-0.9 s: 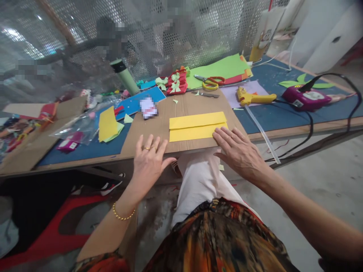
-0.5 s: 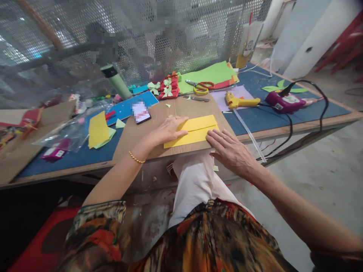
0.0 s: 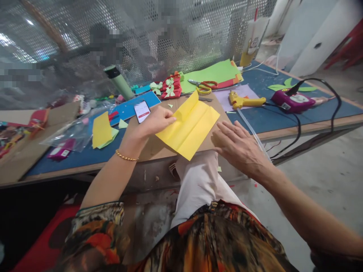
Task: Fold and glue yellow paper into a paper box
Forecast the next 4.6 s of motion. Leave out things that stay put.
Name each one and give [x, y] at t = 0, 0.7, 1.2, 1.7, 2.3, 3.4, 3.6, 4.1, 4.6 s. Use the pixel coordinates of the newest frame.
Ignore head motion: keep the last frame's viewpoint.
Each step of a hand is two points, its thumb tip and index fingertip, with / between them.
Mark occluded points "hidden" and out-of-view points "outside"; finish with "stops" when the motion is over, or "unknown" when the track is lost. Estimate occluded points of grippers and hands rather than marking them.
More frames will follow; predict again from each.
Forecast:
creased yellow paper sheet: [190, 127] [185, 134] [187, 139] [186, 140] [185, 141] [183, 125] stops
left hand: [172, 120]/[164, 122] [161, 132]/[169, 123] [163, 141]/[165, 138] [167, 144]/[178, 140] [150, 157]/[170, 147] [165, 129]/[166, 133] [165, 126]/[167, 127] [164, 124]/[165, 127] [162, 125]/[161, 116]
right hand: [214, 147]/[211, 134] [209, 139]/[205, 144] [216, 147]/[205, 145] [217, 149]/[200, 142] [216, 148]/[201, 143] [204, 122]/[214, 128] [204, 120]/[207, 121] [205, 119]/[207, 119] [208, 120]/[209, 116]

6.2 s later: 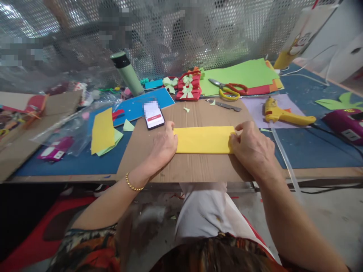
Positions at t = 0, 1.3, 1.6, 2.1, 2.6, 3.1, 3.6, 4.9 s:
left hand: [173, 135]/[173, 126] [187, 139]/[198, 134] [188, 139]/[198, 132] [187, 138]/[205, 132] [188, 140]/[203, 133] [190, 141]/[204, 132] [187, 138]/[205, 131] [190, 135]/[190, 137]
right hand: [235, 136]/[237, 130] [207, 139]/[207, 131] [185, 157]/[200, 131] [219, 144]/[239, 126] [202, 159]/[204, 137] [197, 154]/[206, 138] [214, 176]/[218, 144] [206, 145]/[207, 129]

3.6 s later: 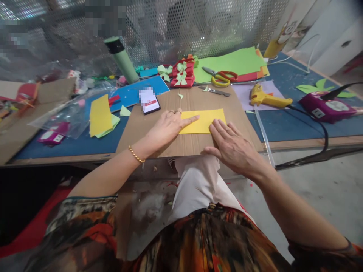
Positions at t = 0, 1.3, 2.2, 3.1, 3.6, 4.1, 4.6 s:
creased yellow paper sheet: [201, 122] [198, 121] [195, 120] stops
left hand: [180, 121]/[197, 116] [183, 118]/[183, 120] unknown
right hand: [203, 151]/[209, 126] [198, 127]/[199, 114] [198, 127]/[199, 114] [199, 127]/[199, 115] [199, 127]/[198, 116] [201, 127]/[199, 114] [211, 136]/[202, 135]

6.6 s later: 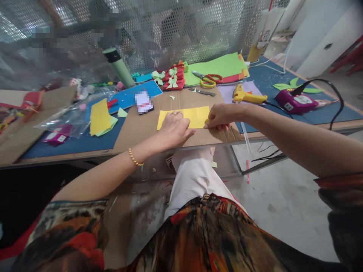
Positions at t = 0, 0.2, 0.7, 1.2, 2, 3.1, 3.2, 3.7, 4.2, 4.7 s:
left hand: [194, 130]/[186, 130] [200, 127]/[190, 130] [192, 130]/[188, 129] [177, 132]/[174, 131] [160, 135]/[154, 133] [198, 142]/[199, 126] unknown
right hand: [202, 131]/[216, 129] [199, 132]/[216, 129] [199, 131]/[215, 129] [201, 131]/[216, 129] [203, 129]/[216, 129] [211, 125]/[222, 128] [222, 121]/[229, 125] [207, 148]/[207, 127] [202, 143]/[206, 126] [209, 133]/[209, 136]

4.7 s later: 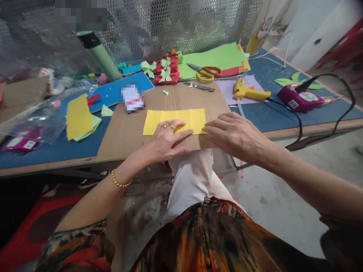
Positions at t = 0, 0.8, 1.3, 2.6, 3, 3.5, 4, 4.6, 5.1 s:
left hand: [190, 151]/[192, 132] [190, 145]/[189, 131] [174, 134]/[174, 140] [171, 133]/[173, 137] [161, 133]/[162, 138] [162, 133]/[157, 138] stops
right hand: [210, 135]/[209, 138] [203, 128]/[205, 134] [204, 131]/[206, 136] [198, 132]/[198, 137] [196, 128]/[200, 134] [199, 129]/[199, 131] [200, 127]/[200, 131] [199, 128]/[201, 130] [203, 127]/[201, 129]

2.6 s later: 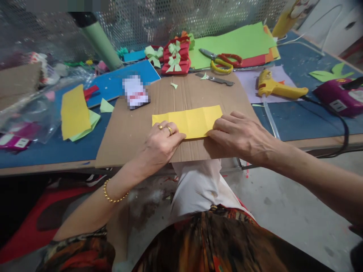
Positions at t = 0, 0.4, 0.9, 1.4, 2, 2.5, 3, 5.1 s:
left hand: [181, 136]/[182, 140] [169, 136]/[170, 141] [170, 134]/[164, 141] [169, 136]/[164, 141] [170, 136]/[164, 141] [169, 136]/[163, 140] [168, 136]/[162, 141] [149, 140]/[158, 133]
right hand: [212, 136]/[211, 140] [212, 131]/[214, 138] [213, 132]/[213, 134] [214, 130]/[214, 133] [214, 131]/[215, 132] [218, 129]/[215, 132] [221, 128]/[216, 131] [210, 137]/[199, 134]

